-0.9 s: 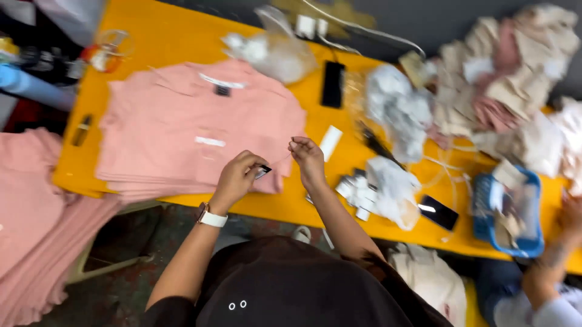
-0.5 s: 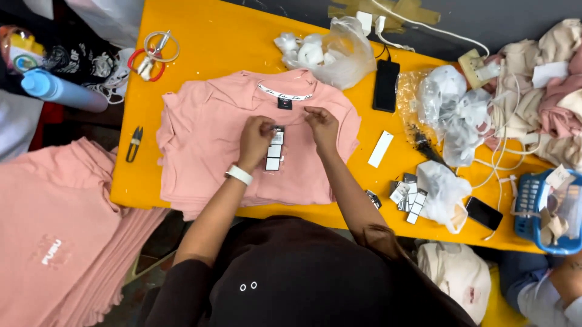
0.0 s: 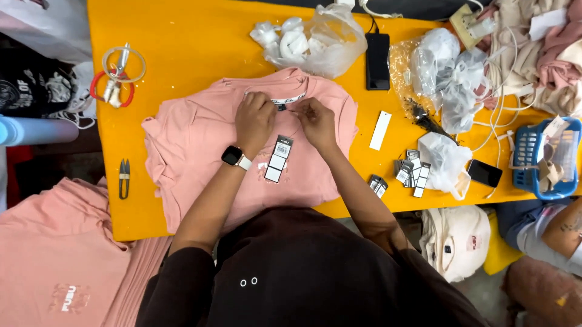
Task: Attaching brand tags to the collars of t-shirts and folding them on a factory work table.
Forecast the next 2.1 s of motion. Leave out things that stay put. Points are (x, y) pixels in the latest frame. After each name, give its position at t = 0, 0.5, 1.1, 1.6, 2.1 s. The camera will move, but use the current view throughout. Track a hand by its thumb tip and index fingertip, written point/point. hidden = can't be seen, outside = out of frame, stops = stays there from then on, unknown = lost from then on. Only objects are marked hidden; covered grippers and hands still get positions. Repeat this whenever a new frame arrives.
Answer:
left hand: (274, 108)/(272, 112) (274, 108)/(274, 112) (281, 111)/(277, 114) (272, 159)/(281, 160) (284, 152)/(287, 156)
right hand: (294, 114)/(294, 105) (288, 112)/(282, 104) (290, 113)/(290, 103) (289, 112)/(287, 104) (264, 106)/(262, 103)

